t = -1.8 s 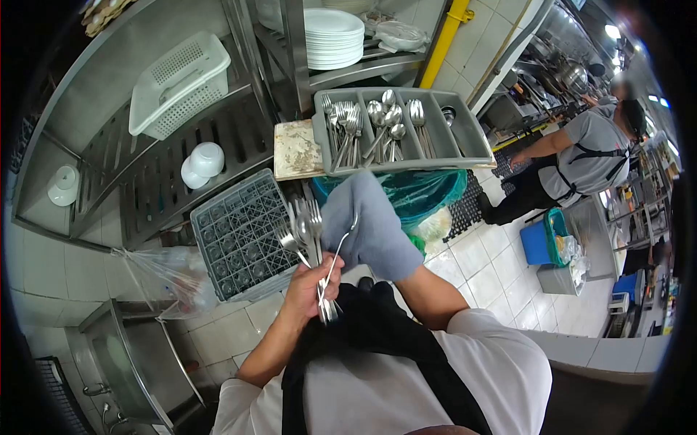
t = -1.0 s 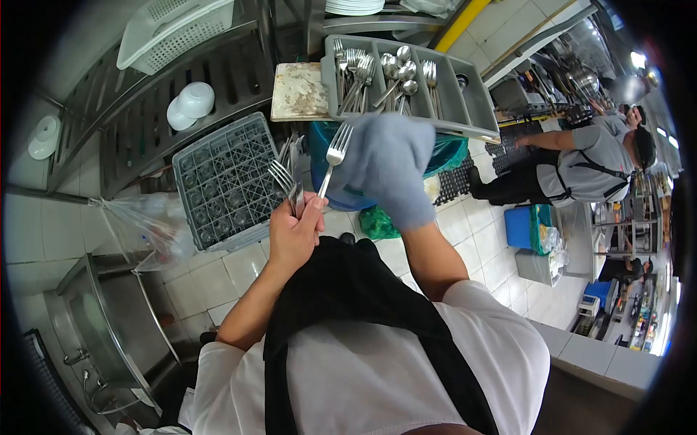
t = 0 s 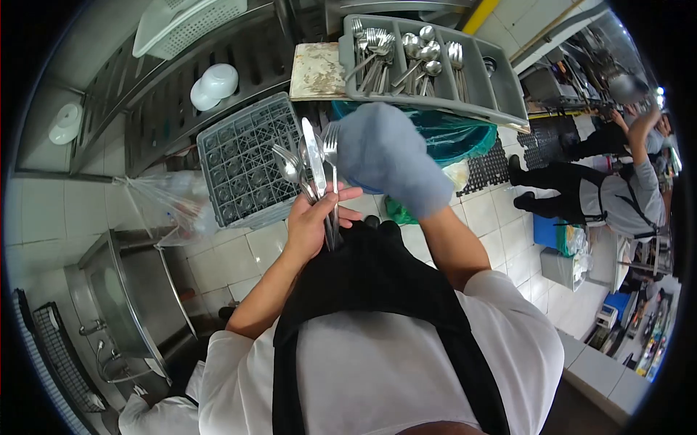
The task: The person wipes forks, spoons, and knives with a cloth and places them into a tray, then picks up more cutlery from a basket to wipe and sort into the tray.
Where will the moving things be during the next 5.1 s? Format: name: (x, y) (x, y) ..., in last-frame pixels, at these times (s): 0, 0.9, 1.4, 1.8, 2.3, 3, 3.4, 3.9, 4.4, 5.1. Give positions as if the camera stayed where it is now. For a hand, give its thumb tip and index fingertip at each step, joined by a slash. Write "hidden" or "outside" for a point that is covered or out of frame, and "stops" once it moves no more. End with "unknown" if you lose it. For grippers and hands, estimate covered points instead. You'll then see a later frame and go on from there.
blue-grey cloth: (390, 156) (382, 186) (378, 199) (387, 155) (377, 163) (408, 170) (445, 138) (393, 183) (409, 172) (388, 192)
bunch of mixed cutlery, mostly forks: (313, 174) (318, 166) (312, 167) (310, 173) (310, 168) (323, 159) (355, 167) (339, 149) (319, 154) (321, 154)
silver table fork: (333, 163) (352, 165) (368, 115) hidden hidden hidden hidden hidden hidden hidden
silver spoon: hidden (337, 161) (325, 160) (333, 160) (341, 180) (398, 121) (429, 77) (435, 77) stops
silver table knife: (316, 165) (324, 160) (317, 163) (317, 164) (318, 163) (332, 154) (368, 163) (391, 117) (359, 154) (385, 125)
large silver serving fork: hidden hidden hidden hidden hidden hidden hidden (338, 150) (313, 159) (316, 159)
left hand: (333, 188)/(341, 182) (338, 188)/(346, 199) (333, 186)/(343, 196) (325, 192)/(335, 181) (335, 188)/(337, 191) (351, 186)/(352, 193) (354, 191)/(369, 187) (364, 179)/(362, 181) (348, 185)/(348, 190) (349, 186)/(349, 190)
right hand: (358, 152)/(362, 146) (336, 181)/(346, 164) (346, 204)/(361, 194) (350, 158)/(356, 146) (358, 132)/(363, 127) (370, 160)/(386, 157) (423, 140)/(430, 128) (370, 177)/(371, 167) (372, 164)/(379, 163) (366, 179)/(369, 166)

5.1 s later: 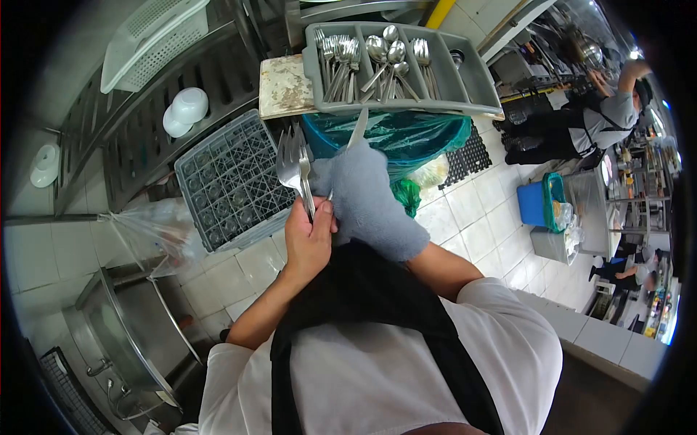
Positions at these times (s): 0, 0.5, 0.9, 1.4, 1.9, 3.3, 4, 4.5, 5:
blue-grey cloth: (368, 202) (375, 208) (407, 188) (492, 149) (407, 186) (372, 137) (377, 150) (406, 172) (461, 140)
bunch of mixed cutlery, mostly forks: (296, 174) (300, 172) (333, 167) (375, 177) hidden hidden hidden hidden hidden
silver table knife: (356, 136) (366, 142) (393, 125) (487, 98) hidden hidden hidden hidden hidden
silver table fork: (305, 172) (311, 166) (338, 170) (386, 182) (388, 134) (353, 66) hidden hidden hidden
large silver serving fork: (292, 179) (297, 177) (324, 172) (365, 177) (358, 158) (311, 179) (334, 185) (373, 159) (448, 83)
left hand: (328, 202)/(328, 205) (333, 196)/(334, 203) (356, 197)/(358, 201) (373, 204)/(379, 194) (372, 180)/(376, 184) (316, 198)/(329, 191) (334, 206)/(343, 225) (355, 211)/(362, 226) (380, 210)/(376, 215)
right hand: (344, 192)/(346, 179) (354, 210)/(352, 192) (383, 208)/(384, 199) (490, 128)/(491, 131) (380, 182)/(391, 167) (353, 144)/(354, 128) (351, 157)/(358, 146) (369, 180)/(378, 160) (427, 127)/(436, 111)

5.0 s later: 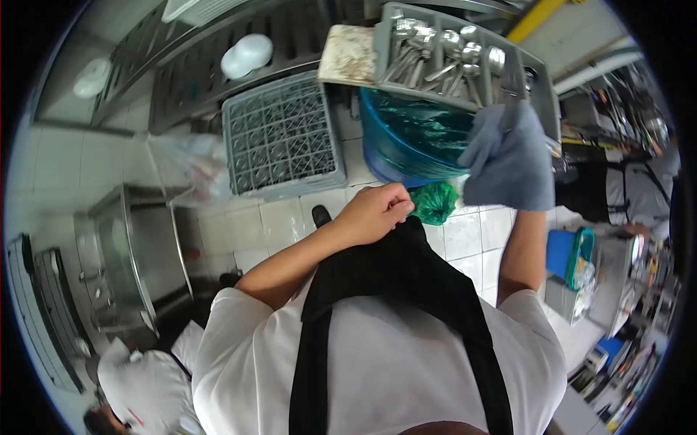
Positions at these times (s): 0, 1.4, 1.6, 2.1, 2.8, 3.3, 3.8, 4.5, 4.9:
blue-grey cloth: (510, 158) (393, 45) (423, 67) (426, 60) (431, 66) (430, 64) (425, 58) (429, 67) (427, 61)
left hand: (408, 202)/(403, 206) outside outside outside outside outside outside outside outside
right hand: (479, 133)/(492, 120) outside/(421, 9) (425, 29)/(446, 39) (418, 25)/(450, 31) (430, 28)/(451, 35) (433, 25)/(453, 35) (420, 25)/(450, 26) (434, 28)/(454, 35) (429, 26)/(449, 30)

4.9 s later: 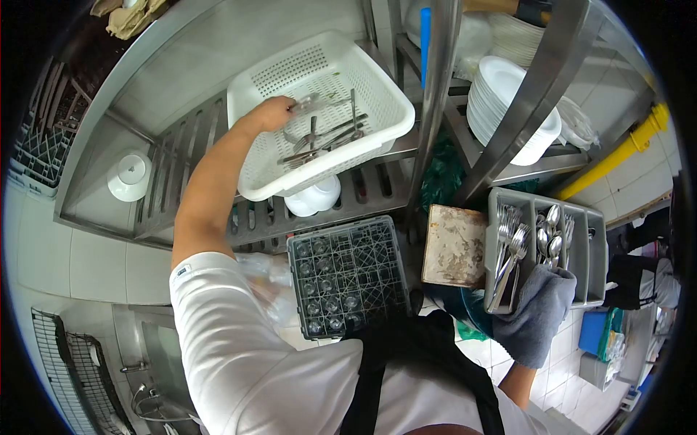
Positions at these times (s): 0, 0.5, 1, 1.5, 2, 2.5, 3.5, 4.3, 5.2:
bunch of mixed cutlery, mostly spoons: (305, 105) (327, 98) (304, 76) (286, 127) (300, 123) (300, 87) (326, 137) (293, 70) (307, 89)
left hand: (295, 110)/(292, 107) (310, 109)/(309, 104) (309, 85)/(307, 90) (272, 127)/(275, 123) (282, 123)/(289, 120) (294, 99)/(292, 97) (319, 155)/(315, 141) (308, 74)/(307, 77) (299, 87)/(297, 85)

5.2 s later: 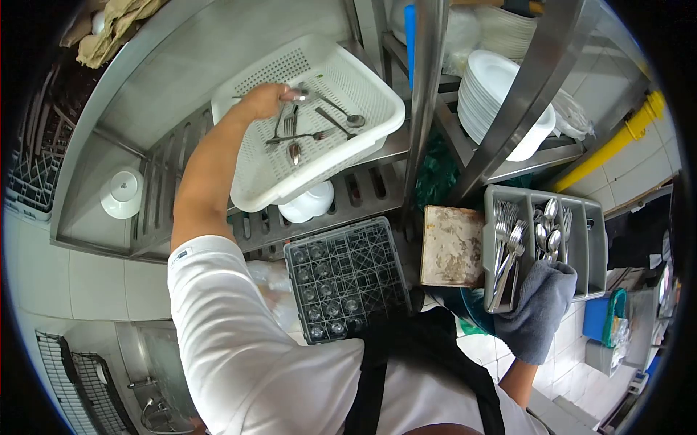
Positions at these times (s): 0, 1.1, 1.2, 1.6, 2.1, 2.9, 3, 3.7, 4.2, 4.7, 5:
bunch of mixed cutlery, mostly spoons: (292, 96) (295, 88) (287, 80) (270, 72) (297, 87) (337, 117) (336, 117) (334, 106) (324, 89) (308, 87) (294, 72)
left hand: (284, 94)/(283, 92) (295, 101)/(288, 103) (296, 91)/(289, 97) (285, 68)/(286, 77) (296, 95)/(286, 90) (332, 138)/(325, 127) (330, 136)/(320, 124) (323, 121)/(322, 113) (323, 97)/(319, 97) (323, 89)/(317, 89) (303, 71)/(303, 77)
right hand: (548, 268)/(559, 265) (549, 265)/(560, 266) (550, 265)/(560, 265) (552, 263)/(560, 264) (553, 259)/(557, 261) (552, 265)/(561, 266) (550, 267)/(562, 265) (554, 266)/(563, 267) (552, 265)/(561, 267) (550, 271)/(560, 268) (544, 295)/(557, 283)

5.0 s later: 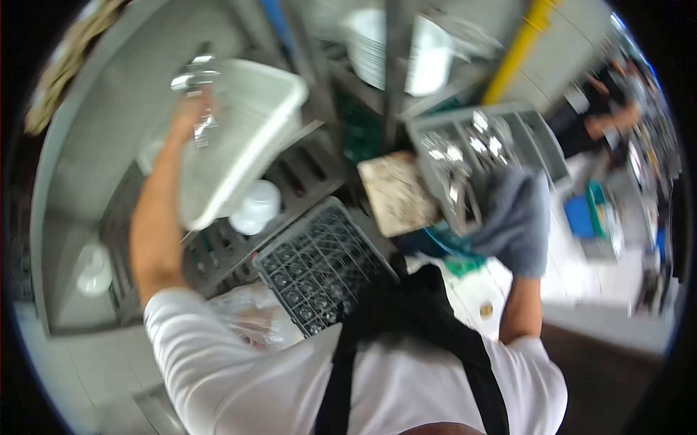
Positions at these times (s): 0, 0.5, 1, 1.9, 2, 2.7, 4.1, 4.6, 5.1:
blue-grey cloth: (512, 221) (516, 271) (533, 187) (546, 186) (548, 190) (515, 186) (572, 298) (537, 304) (556, 294)
bunch of mixed cutlery, mostly spoons: (199, 92) (347, 286) (447, 319) (480, 356) (478, 355) (460, 349) (476, 320) (493, 314) (475, 318)
silver table fork: hidden hidden hidden (492, 334) (490, 332) (472, 329) (495, 300) (498, 300) (502, 300)
left hand: (206, 89)/(209, 94) (353, 273)/(362, 276) (462, 314)/(463, 313) (497, 345)/(494, 340) (496, 345)/(492, 339) (477, 342)/(475, 338) (489, 320)/(484, 316) (511, 315)/(509, 316) (495, 321)/(492, 317)
right hand: (501, 194)/(508, 178) (492, 267)/(504, 237) (527, 189)/(524, 170) (540, 181)/(540, 172) (543, 191)/(542, 184) (511, 170)/(513, 156) (573, 295)/(576, 279) (522, 305)/(529, 293) (556, 272)/(558, 271)

